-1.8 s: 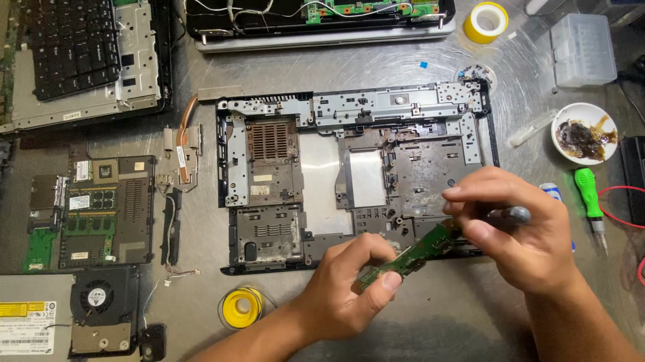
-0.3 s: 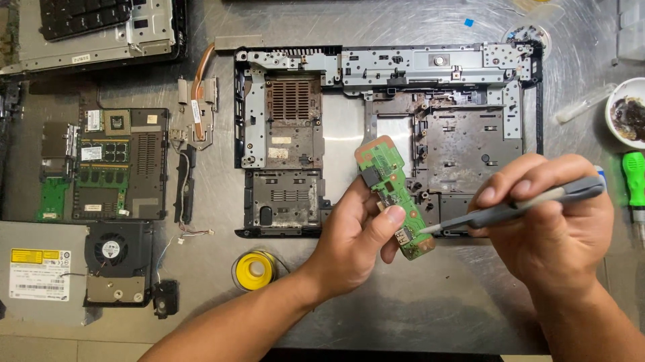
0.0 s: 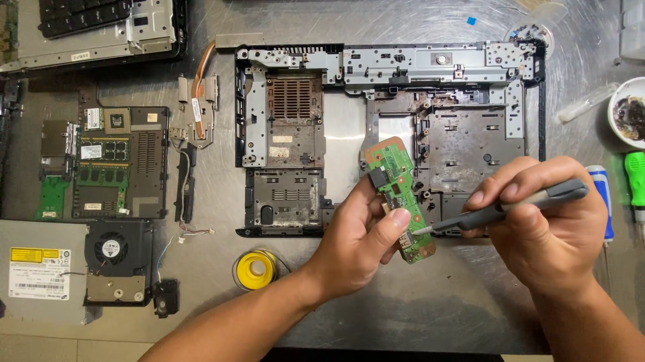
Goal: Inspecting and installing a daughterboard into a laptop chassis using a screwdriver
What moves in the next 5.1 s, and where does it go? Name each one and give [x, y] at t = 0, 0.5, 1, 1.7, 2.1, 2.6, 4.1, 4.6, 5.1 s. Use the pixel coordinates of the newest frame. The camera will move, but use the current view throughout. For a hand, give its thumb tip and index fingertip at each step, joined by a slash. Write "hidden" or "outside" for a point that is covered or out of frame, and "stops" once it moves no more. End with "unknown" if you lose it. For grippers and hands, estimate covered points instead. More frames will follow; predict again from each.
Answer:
green daughterboard with ports: [399, 200] [401, 199] [397, 196] [394, 191] [407, 203] [410, 206] [416, 213] [418, 217] [424, 229]
gray-handled cleaning brush: [504, 210] [507, 220] [518, 221] [495, 232] [521, 213] [500, 226] [513, 216] [512, 224] [515, 216]
left hand: [405, 212]/[401, 156] [407, 214]/[411, 172] [403, 210]/[404, 160] [401, 205]/[403, 168] [400, 212]/[417, 185] [405, 216]/[418, 199] [408, 219]/[426, 205] [412, 221]/[432, 198] [417, 235]/[435, 214]
right hand: [519, 211]/[513, 193] [521, 221]/[521, 210] [545, 230]/[542, 209] [510, 241]/[507, 222] [557, 220]/[543, 200] [523, 233]/[517, 215] [542, 230]/[536, 203] [542, 230]/[528, 211] [547, 226]/[535, 202]

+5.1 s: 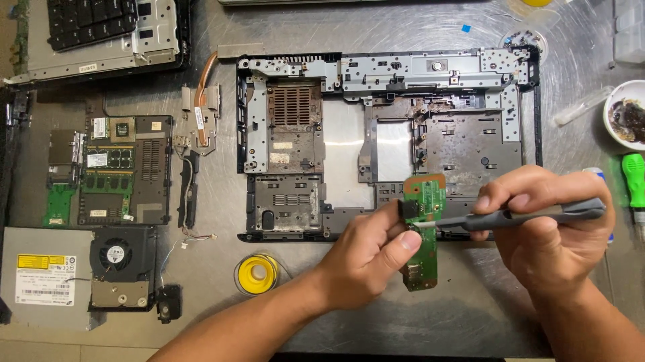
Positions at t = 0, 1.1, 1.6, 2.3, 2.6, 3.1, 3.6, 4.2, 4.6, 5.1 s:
green daughterboard with ports: [421, 231] [421, 231] [414, 224] [410, 218] stops
gray-handled cleaning brush: [510, 217] [510, 224] [519, 223] [512, 215] [515, 217] [532, 182] [509, 150] [486, 155] [481, 156] [482, 174]
left hand: [414, 237]/[433, 217] [412, 236]/[425, 226] [406, 225]/[424, 214] [403, 219]/[424, 200] [401, 219]/[423, 197] [401, 218]/[421, 207] stops
right hand: [541, 226]/[530, 204] [550, 235]/[532, 211] [555, 227]/[536, 207] [545, 226]/[535, 200] [547, 227]/[535, 202] [569, 181]/[554, 172] [523, 146]/[524, 142] [495, 168]/[493, 105] [490, 171]/[475, 143] [481, 184]/[483, 146]

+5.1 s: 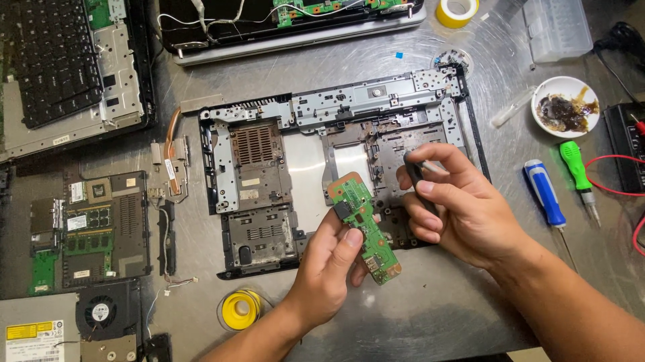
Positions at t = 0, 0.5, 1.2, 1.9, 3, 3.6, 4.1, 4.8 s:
gray-handled cleaning brush: [419, 182] [422, 181] [442, 170] [439, 175] [435, 186] [433, 196] [409, 209] [409, 217]
left hand: [357, 232]/[375, 219] [359, 232]/[375, 221] [357, 233]/[374, 219] [359, 234]/[375, 221] [360, 234]/[375, 225] [349, 227]/[361, 188] [354, 233]/[356, 190] [353, 230]/[360, 221]
right hand: [421, 191]/[416, 157] [426, 179]/[419, 157] [457, 168]/[444, 150] [445, 166]/[429, 172] [451, 179]/[417, 194] [416, 209]/[418, 188] [423, 200]/[396, 204] [411, 226]/[392, 209]

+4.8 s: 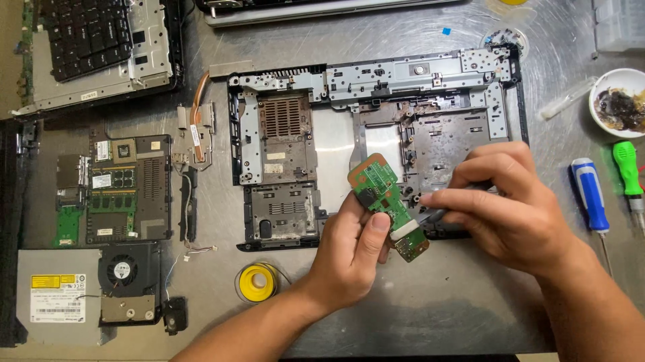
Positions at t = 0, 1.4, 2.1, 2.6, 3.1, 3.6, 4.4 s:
green daughterboard with ports: [389, 207] [404, 218] [405, 221] [414, 243] [415, 249] [421, 258] [391, 190]
gray-handled cleaning brush: [446, 208] [448, 194] [451, 187] [461, 182] [465, 187] [499, 191] [492, 199]
left hand: [386, 217]/[391, 208] [403, 230]/[407, 206] [402, 231]/[410, 211] [410, 247]/[406, 243] [411, 251]/[420, 240] [418, 263]/[410, 263] [387, 226]/[396, 235]
right hand: [449, 218]/[428, 198] [451, 199]/[435, 180] [453, 189]/[442, 172] [463, 181]/[451, 166] [467, 195]/[447, 180] [520, 206]/[454, 179] [436, 213]/[447, 220]

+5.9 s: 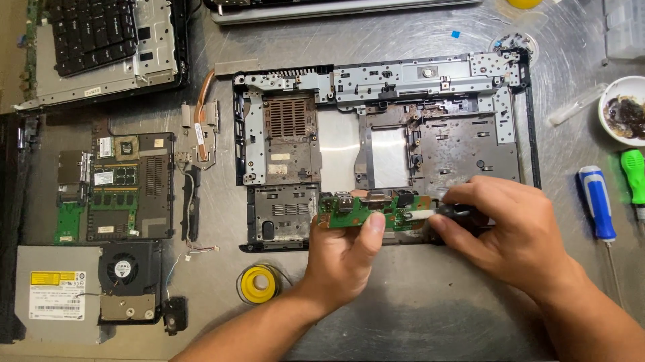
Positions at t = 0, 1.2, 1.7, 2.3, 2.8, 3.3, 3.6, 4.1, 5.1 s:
green daughterboard with ports: [373, 212] [375, 210] [374, 208] [373, 209] [374, 207] [411, 206] [410, 207] [384, 185] [398, 207]
gray-handled cleaning brush: [451, 213] [461, 205] [456, 218] [456, 212] [452, 221] [509, 197] [503, 184] [437, 196] [468, 187]
left hand: [379, 216]/[377, 238] [378, 212]/[367, 238] [379, 211]/[366, 241] [379, 211]/[363, 243] [377, 209]/[372, 236] [406, 234]/[424, 221] [394, 224]/[403, 208] [372, 200]/[384, 192] [389, 222]/[392, 202]
right hand: [434, 219]/[451, 205] [442, 209]/[466, 200] [434, 225]/[460, 214] [436, 217]/[459, 206] [432, 230]/[454, 217] [471, 202]/[466, 209] [467, 191]/[459, 181] [442, 201]/[427, 196] [473, 191]/[468, 177]

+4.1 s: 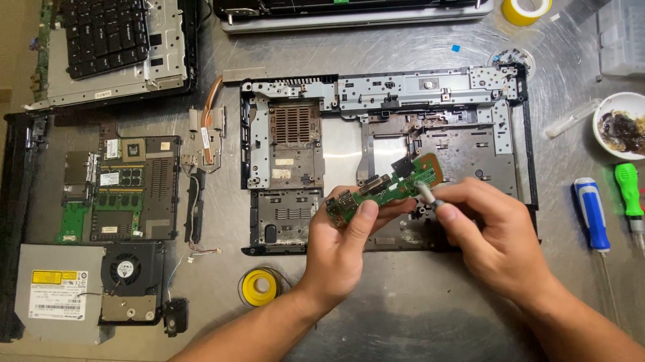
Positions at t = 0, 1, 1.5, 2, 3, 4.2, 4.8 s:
green daughterboard with ports: [385, 191] [399, 212] [392, 212] [388, 189] [401, 205] [403, 204] [440, 248]
gray-handled cleaning brush: [436, 203] [466, 194] [453, 199] [436, 213] [415, 232] [428, 213] hidden
left hand: [374, 205]/[385, 198] [390, 227]/[393, 207] [387, 234]/[388, 211] [374, 208]/[384, 203] [386, 222]/[385, 218] [389, 223]/[392, 212] [417, 252]/[425, 243]
right hand: [441, 207]/[427, 203] [471, 198]/[466, 185] [451, 204]/[457, 190] [439, 219]/[444, 213] [418, 239]/[421, 225] [431, 222]/[439, 216] [436, 225]/[435, 225]

